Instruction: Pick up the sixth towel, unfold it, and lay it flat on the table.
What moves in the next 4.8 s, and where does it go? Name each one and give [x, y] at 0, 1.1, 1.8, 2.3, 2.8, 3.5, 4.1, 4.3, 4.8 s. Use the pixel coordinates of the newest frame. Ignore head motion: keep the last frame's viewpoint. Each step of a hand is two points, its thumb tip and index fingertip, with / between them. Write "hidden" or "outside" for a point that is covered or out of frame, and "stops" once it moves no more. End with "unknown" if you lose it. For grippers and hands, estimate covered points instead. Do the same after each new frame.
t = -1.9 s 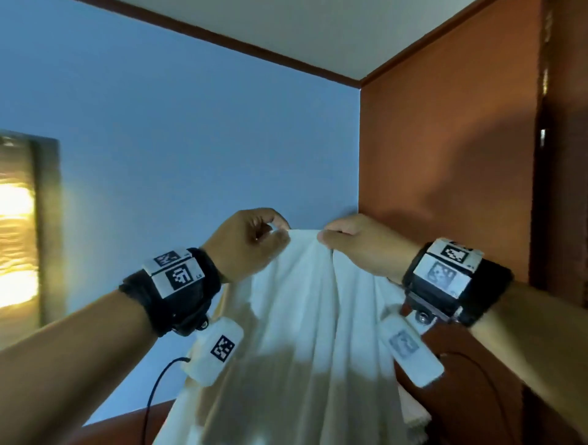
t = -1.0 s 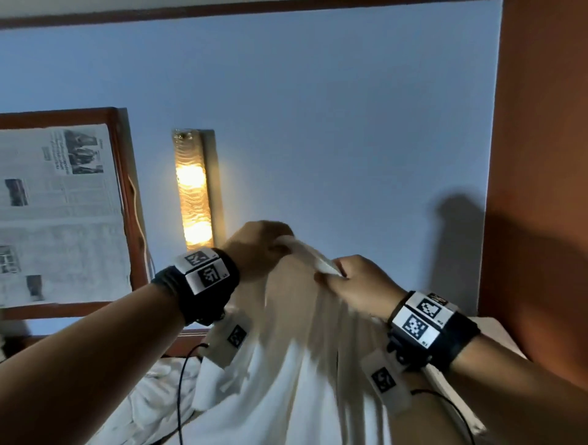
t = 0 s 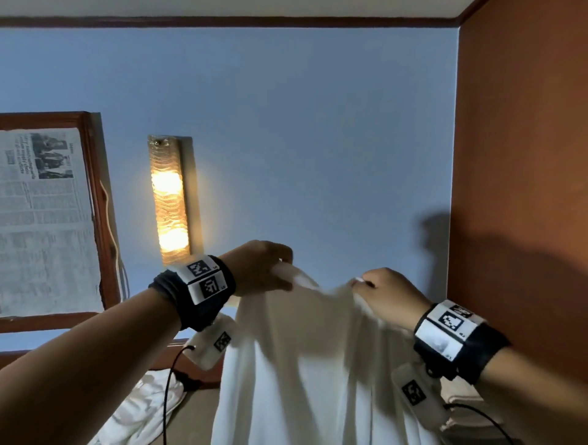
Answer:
white hotel towel with gold lettering: [311, 367] [327, 370] [330, 373] [359, 368] [344, 370] [337, 382] [346, 388] [338, 388] [309, 423]
left hand: [290, 282]/[283, 269] [283, 256]/[272, 265] [307, 279]/[316, 296] [313, 255]/[315, 279] [312, 249]/[313, 272] [324, 277]/[327, 298] [347, 288]/[348, 301] [350, 274]/[343, 293] [280, 245]/[276, 262]
right hand: [359, 280]/[377, 297] [323, 288]/[346, 299] [333, 254]/[339, 252] [363, 323]/[373, 309] [378, 270]/[364, 271] [330, 285]/[330, 285] [356, 288]/[353, 306] [343, 319]/[332, 325] [345, 410]/[372, 421]

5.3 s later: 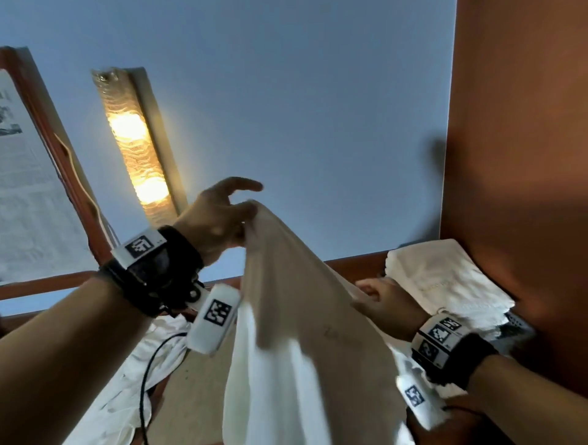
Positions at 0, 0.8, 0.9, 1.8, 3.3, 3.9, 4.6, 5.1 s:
white hotel towel with gold lettering: [308, 349] [362, 343] [369, 336] [336, 352] [304, 426] [320, 434] outside [273, 434]
left hand: [256, 208]/[265, 195] [328, 207]/[336, 205] [326, 215]/[330, 208] [355, 256]/[347, 254] [293, 325]/[288, 338] [245, 395]/[219, 397] [192, 399]/[186, 392] [109, 409]/[113, 409]
right hand: [348, 298]/[353, 292] [362, 230]/[374, 254] [356, 219]/[365, 242] [363, 216]/[349, 220] [300, 350]/[297, 306] [318, 360]/[340, 351] [378, 352]/[371, 355] [387, 333]/[384, 339]

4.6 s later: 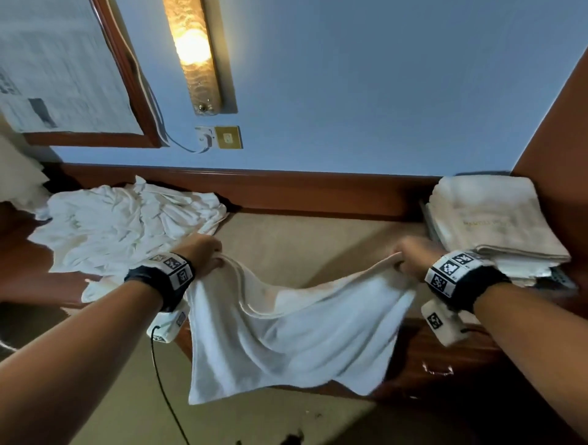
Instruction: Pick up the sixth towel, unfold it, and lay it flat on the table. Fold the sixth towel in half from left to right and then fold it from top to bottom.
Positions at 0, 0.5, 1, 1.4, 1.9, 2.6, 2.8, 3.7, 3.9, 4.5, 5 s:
white hotel towel with gold lettering: [294, 335] [287, 304] [293, 237] [292, 230] [294, 256] [290, 258] [297, 262] [299, 262] [299, 262] [288, 260] [286, 256]
left hand: [221, 261]/[216, 254] [151, 251]/[154, 251] [199, 169]/[199, 168] [218, 186]/[216, 190] [261, 225]/[259, 221] [295, 282]/[298, 272] [304, 300]/[308, 284] [268, 319]/[268, 300] [220, 311]/[212, 298] [191, 310]/[175, 316] [186, 301]/[184, 311]
right hand: [404, 266]/[396, 267] [417, 252]/[411, 257] [406, 182]/[411, 189] [385, 181]/[388, 192] [355, 236]/[366, 231] [385, 309]/[394, 319] [406, 319]/[414, 324] [351, 310]/[346, 299] [324, 306]/[319, 295] [275, 298]/[282, 295] [285, 305]/[281, 292]

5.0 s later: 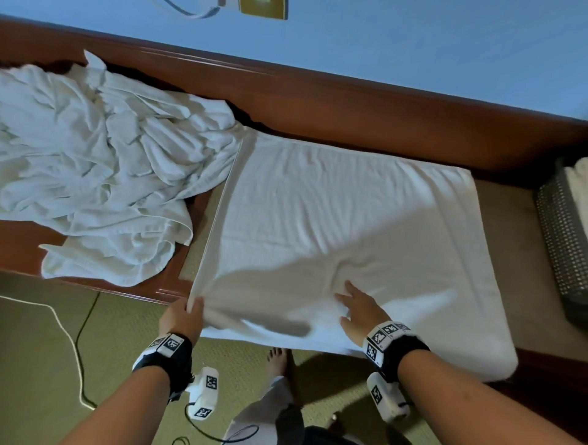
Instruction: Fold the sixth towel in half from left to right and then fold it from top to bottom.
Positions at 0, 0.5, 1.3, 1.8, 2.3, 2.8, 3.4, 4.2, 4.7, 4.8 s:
white hotel towel with gold lettering: [349, 240] [397, 265] [415, 284] [424, 300] [426, 313] [414, 272] [398, 253] [383, 241] [387, 256] [387, 256]
left hand: [201, 297]/[200, 310] [393, 333]/[385, 311] [331, 380]/[323, 373] [315, 407]/[314, 405] [297, 425]/[293, 434] [291, 358]/[286, 358] [306, 208]/[298, 212] [331, 150]/[323, 155] [331, 216]/[313, 195] [330, 235]/[317, 208]
right hand: [344, 315]/[335, 290] [427, 382]/[423, 358] [404, 389]/[412, 373] [403, 398]/[400, 401] [422, 413]/[423, 432] [418, 376]/[415, 372] [402, 235]/[402, 229] [389, 162]/[393, 168] [420, 252]/[432, 236] [438, 285]/[454, 269]

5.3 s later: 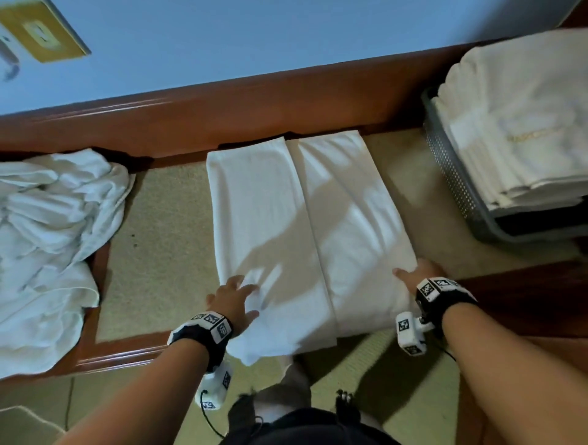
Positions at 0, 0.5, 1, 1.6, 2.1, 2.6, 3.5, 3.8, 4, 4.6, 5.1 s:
white hotel towel with gold lettering: [308, 239] [312, 247] [268, 248] [271, 250] [271, 250] [271, 250] [276, 282] [286, 329] [289, 340] [266, 284] [256, 247]
left hand: [258, 310]/[258, 284] [265, 352]/[260, 322] [260, 335]/[254, 348] [219, 300]/[220, 303] [237, 238]/[246, 216] [222, 193]/[205, 187] [262, 396]/[251, 389] outside/[257, 439] outside/[221, 417] [209, 317]/[224, 313] [207, 225]/[212, 230]
right hand: [391, 268]/[410, 270] [420, 334]/[418, 322] [305, 361]/[294, 328] [304, 296]/[295, 283] [300, 262]/[294, 233] [298, 256]/[309, 220] [334, 391]/[339, 385] outside/[366, 415] outside/[377, 405] [334, 288]/[325, 287] [293, 209]/[288, 200]

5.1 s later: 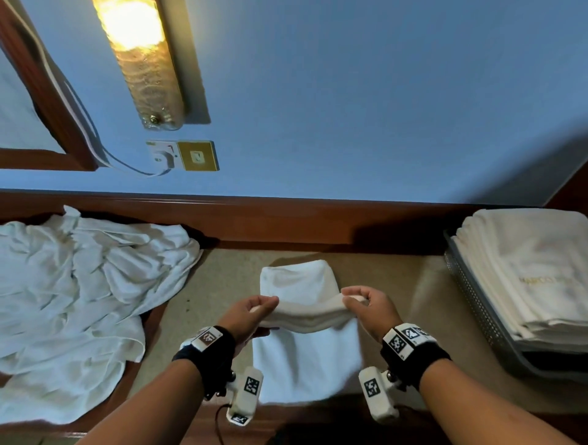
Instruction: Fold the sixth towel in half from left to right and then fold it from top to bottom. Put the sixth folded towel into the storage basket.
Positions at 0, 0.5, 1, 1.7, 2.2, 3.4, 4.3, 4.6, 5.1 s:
white hotel towel with gold lettering: [305, 330] [302, 327] [305, 331] [305, 329] [304, 313] [295, 281] [296, 281] [298, 278] [350, 279]
left hand: [278, 301]/[277, 306] [265, 308]/[267, 302] [269, 277]/[281, 269] [283, 278]/[277, 275] [274, 264]/[264, 267] [249, 322]/[252, 306] [271, 302]/[256, 306] [279, 298]/[276, 302] [326, 282]/[325, 280]
right hand: [346, 301]/[342, 293] [335, 308]/[330, 293] [324, 295]/[326, 288] [324, 292]/[328, 288] [324, 257]/[329, 259] [340, 333]/[334, 317] [316, 313]/[338, 315] [319, 309]/[328, 302] [381, 297]/[378, 287]

